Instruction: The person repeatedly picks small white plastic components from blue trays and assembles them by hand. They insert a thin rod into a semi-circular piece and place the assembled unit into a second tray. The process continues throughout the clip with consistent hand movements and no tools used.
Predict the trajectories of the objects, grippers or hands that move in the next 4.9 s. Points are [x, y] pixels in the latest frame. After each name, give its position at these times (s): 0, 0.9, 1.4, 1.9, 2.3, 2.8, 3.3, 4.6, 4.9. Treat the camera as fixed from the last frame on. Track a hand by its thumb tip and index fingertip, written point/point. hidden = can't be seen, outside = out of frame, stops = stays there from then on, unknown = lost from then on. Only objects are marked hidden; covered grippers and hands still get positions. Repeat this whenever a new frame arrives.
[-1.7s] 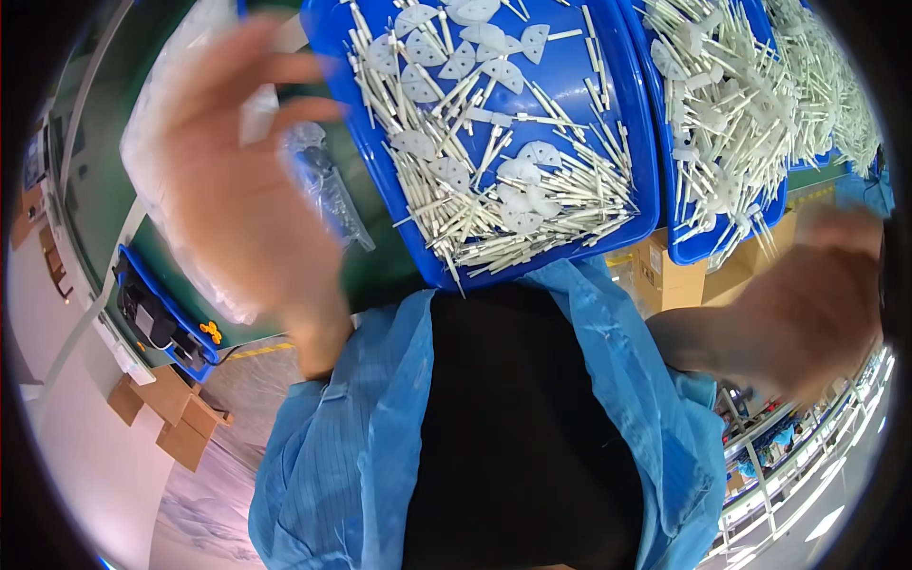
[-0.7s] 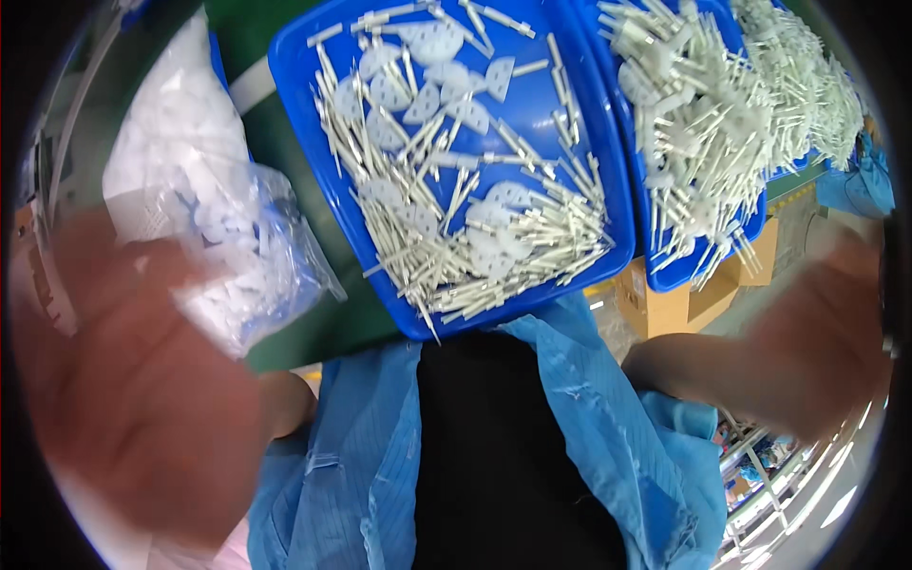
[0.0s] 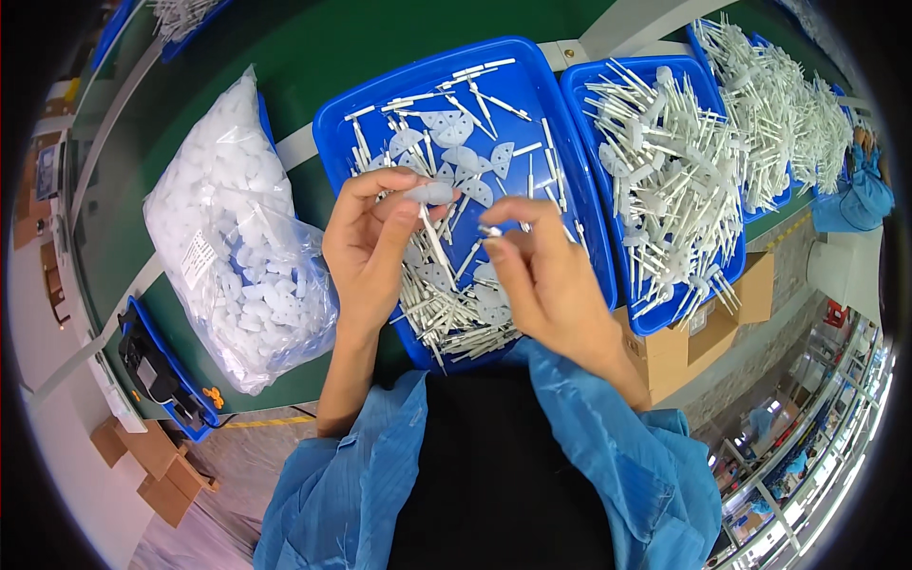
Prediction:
white semicircular plastic piece: [430, 192] [445, 215] [457, 240] [449, 228] [454, 239] [470, 271] [495, 254] [432, 191] [444, 201]
thin white rod: [492, 232] [464, 232] [476, 258] [468, 243] [471, 252] hidden hidden [439, 244] [451, 255]
thin white rod: hidden hidden hidden hidden hidden hidden hidden [457, 243] [475, 224]
left hand: [407, 200]/[410, 174] [440, 241]/[425, 213] [441, 254]/[434, 224] [441, 249]/[425, 218] [446, 264]/[430, 235] [481, 298]/[466, 252] [483, 276]/[472, 259] [406, 209]/[404, 178] [423, 221]/[416, 190]
right hand: [493, 239]/[507, 231] [462, 252]/[463, 233] [463, 264]/[467, 245] [465, 260]/[472, 245] [464, 265]/[464, 246] [472, 289]/[473, 257] [528, 222]/[517, 240] [476, 254]/[477, 230] [480, 245]/[485, 231]

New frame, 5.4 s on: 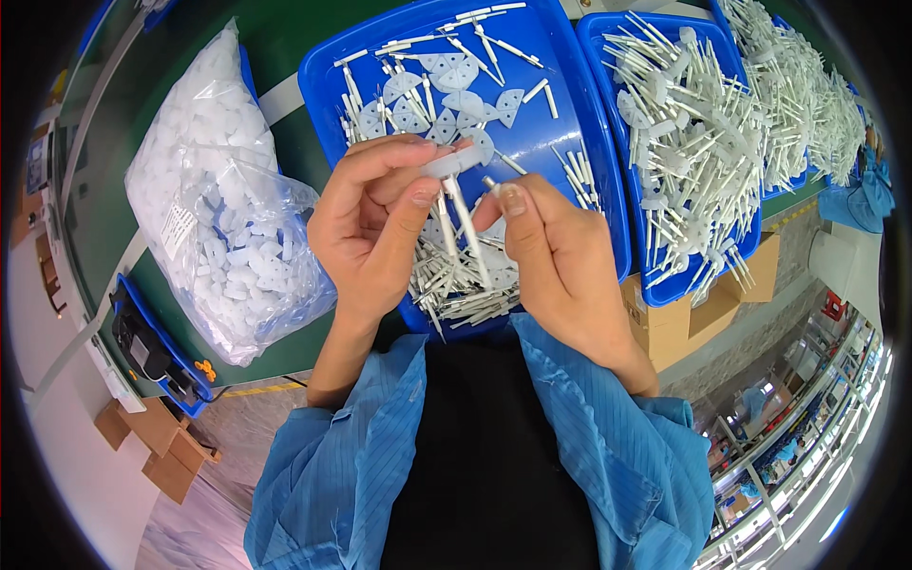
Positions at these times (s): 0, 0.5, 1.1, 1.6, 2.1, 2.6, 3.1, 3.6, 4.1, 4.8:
white semicircular plastic piece: [453, 161] [456, 173] [444, 206] [474, 246] [494, 264] [757, 238] hidden hidden hidden hidden
white semicircular plastic piece: [480, 142] [480, 142] [480, 142] [480, 142] [480, 142] [480, 142] [453, 144] [440, 148] [452, 162] [480, 172]
thin white rod: [493, 185] [488, 192] [477, 214] [488, 260] hidden hidden hidden hidden hidden hidden
thin white rod: hidden hidden [522, 170] [522, 170] [522, 170] [522, 170] [522, 170] [539, 207] [480, 195] [502, 227]
left hand: [427, 187]/[420, 150] [420, 202]/[428, 168] [459, 231]/[418, 189] [472, 290]/[443, 227] [481, 297]/[463, 246] [508, 236]/[506, 189] [435, 144]/[435, 121] [417, 168]/[416, 132] [436, 183]/[429, 144] [449, 193]/[442, 160]
right hand: [508, 205]/[497, 225] [495, 211]/[499, 202] [464, 242]/[473, 215] [469, 264]/[481, 234] [492, 283]/[490, 231] [789, 242]/[750, 222] [562, 189]/[564, 171] [523, 227]/[556, 200] [473, 217]/[483, 190] [477, 225]/[496, 220]

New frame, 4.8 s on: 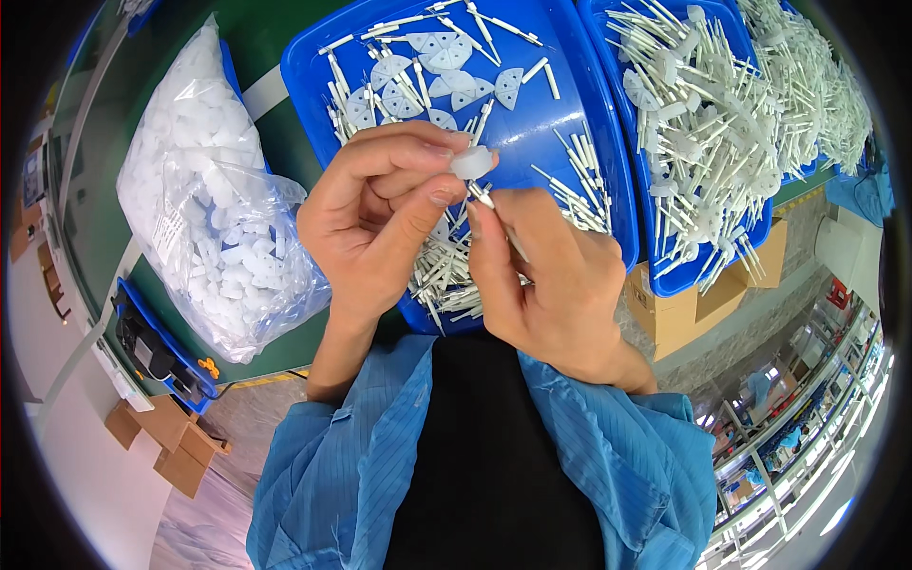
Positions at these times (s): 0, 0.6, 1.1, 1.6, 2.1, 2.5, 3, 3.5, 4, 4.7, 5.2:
white semicircular plastic piece: [472, 162] [481, 169] [478, 158] [469, 153] [462, 153] [463, 169] [462, 226] [466, 220] [468, 206] [447, 201] [410, 157]
thin white rod: [499, 221] [536, 239] [540, 227] [533, 222] [541, 225] [535, 215] [482, 246] [487, 241] hidden hidden [422, 220]
left hand: [439, 186]/[430, 150] [454, 188]/[450, 151] [454, 177]/[453, 144] [444, 178]/[441, 136] [441, 179]/[436, 138] [451, 198]/[437, 152] [451, 234]/[431, 213] [482, 260]/[451, 207] [479, 248]/[452, 226] [467, 233]/[444, 226] [385, 179]/[379, 133]
right hand: [471, 219]/[492, 213] [504, 220]/[509, 237] [507, 214]/[518, 225] [495, 203]/[505, 218] [503, 210]/[515, 228] [494, 202]/[499, 210] [457, 262]/[473, 232] [477, 257]/[474, 223] [470, 253]/[465, 221] [487, 145]/[508, 165] [504, 141]/[523, 129]

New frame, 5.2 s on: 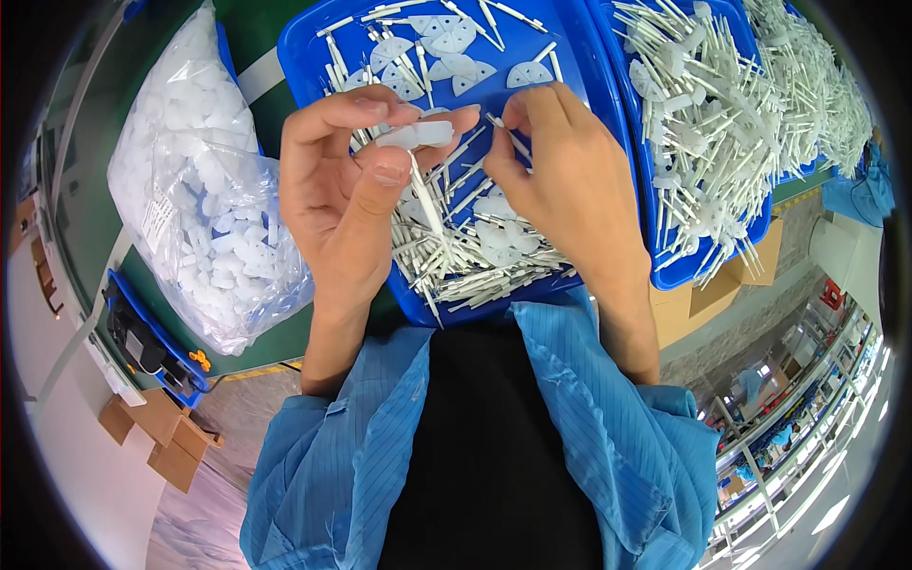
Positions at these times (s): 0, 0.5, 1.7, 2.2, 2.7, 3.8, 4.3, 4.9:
white semicircular plastic piece: [416, 135] [432, 130] [448, 155] [474, 149] [398, 120] [433, 152] [432, 174] [466, 208]
thin white rod: [426, 202] [462, 205] [437, 234] [411, 216] [387, 200] [451, 222] hidden hidden
thin white rod: [513, 140] [462, 164] [515, 214] [532, 202] [392, 198] hidden hidden hidden
thin white rod: hidden hidden hidden hidden hidden [462, 162] [460, 184] hidden
left hand: [389, 157]/[384, 111] [404, 158]/[399, 117] [422, 175]/[415, 143] [449, 181]/[434, 148] [334, 142]/[357, 103] [427, 177]/[396, 138] [424, 200]/[400, 159] [474, 256]/[456, 187]
right hand: [509, 127]/[529, 115] [469, 185]/[468, 178] [480, 198]/[479, 194] [500, 188]/[493, 180] [561, 154]/[559, 123] [451, 191]/[469, 177] [441, 215]/[439, 189] [464, 235]/[470, 203]

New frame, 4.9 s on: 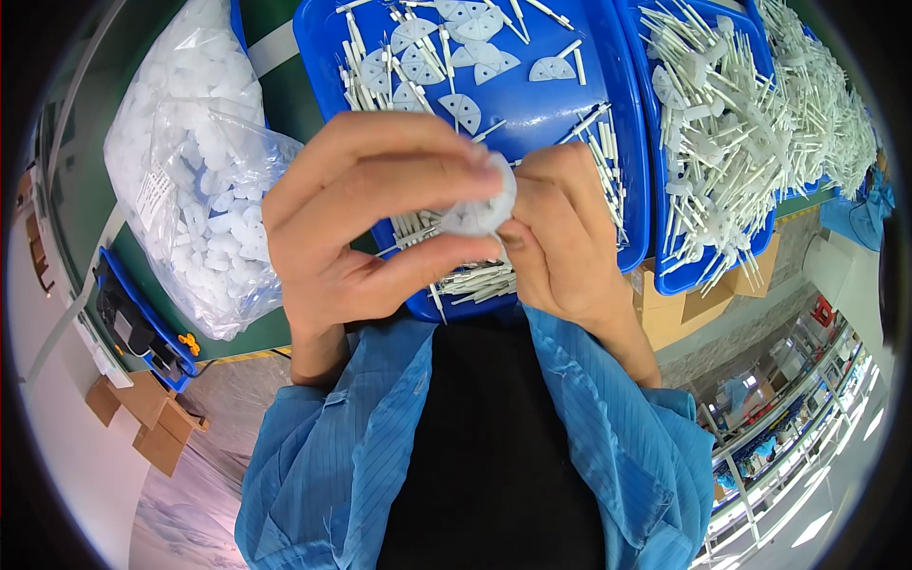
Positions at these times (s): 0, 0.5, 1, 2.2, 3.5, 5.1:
white semicircular plastic piece: [483, 199] [494, 188] [399, 131] [433, 163] [472, 199] hidden
white semicircular plastic piece: [460, 111] [460, 111] [460, 111] [460, 111] [460, 111] [473, 127]
thin white rod: hidden [469, 141] hidden [469, 177] hidden hidden
left hand: [486, 250]/[476, 177] [468, 226]/[464, 209] [379, 164]/[354, 110] [432, 194]/[409, 145] [474, 222]/[452, 155] [455, 139]/[472, 104]
right hand: [474, 228]/[485, 195] [484, 219]/[490, 211] [490, 167]/[479, 142] [462, 198]/[468, 180] [470, 217]/[476, 186] [739, 203]/[734, 177]

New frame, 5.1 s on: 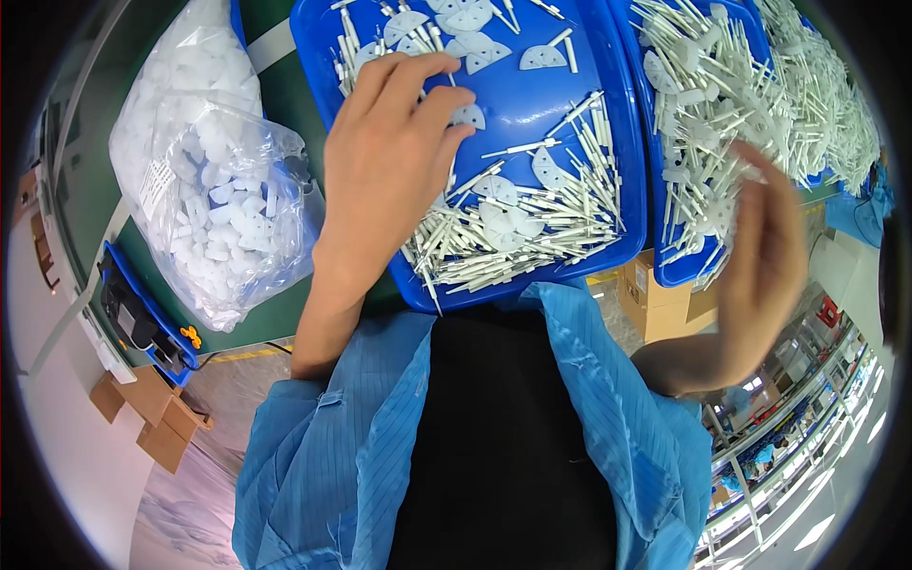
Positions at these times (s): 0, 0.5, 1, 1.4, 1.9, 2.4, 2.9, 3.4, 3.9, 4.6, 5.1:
white semicircular plastic piece: [467, 117] [401, 139] [415, 116] [430, 111] [438, 133] [448, 140] [455, 180] [467, 189] [460, 176] [489, 204] [371, 128]
thin white rod: [524, 148] [531, 138] [440, 181] [464, 160] [472, 154] [465, 175] [474, 200] [484, 207] hidden hidden [388, 198]
left hand: [449, 130]/[465, 94] [389, 146]/[375, 103] [399, 131]/[390, 74] [411, 134]/[396, 95] [423, 162]/[398, 131] [427, 169]/[405, 136] [425, 181]/[405, 180] [436, 207]/[404, 185] [473, 233]/[427, 137] [492, 239]/[469, 211] [347, 145]/[346, 106]
right hand: [738, 186]/[732, 160] [544, 147]/[558, 147] [462, 219]/[452, 174] [449, 194]/[461, 174] [473, 179]/[471, 180] [478, 194]/[471, 182] [445, 226]/[459, 199] [451, 230]/[453, 206] [464, 218]/[460, 172] [558, 149]/[555, 158] [525, 161]/[534, 140]

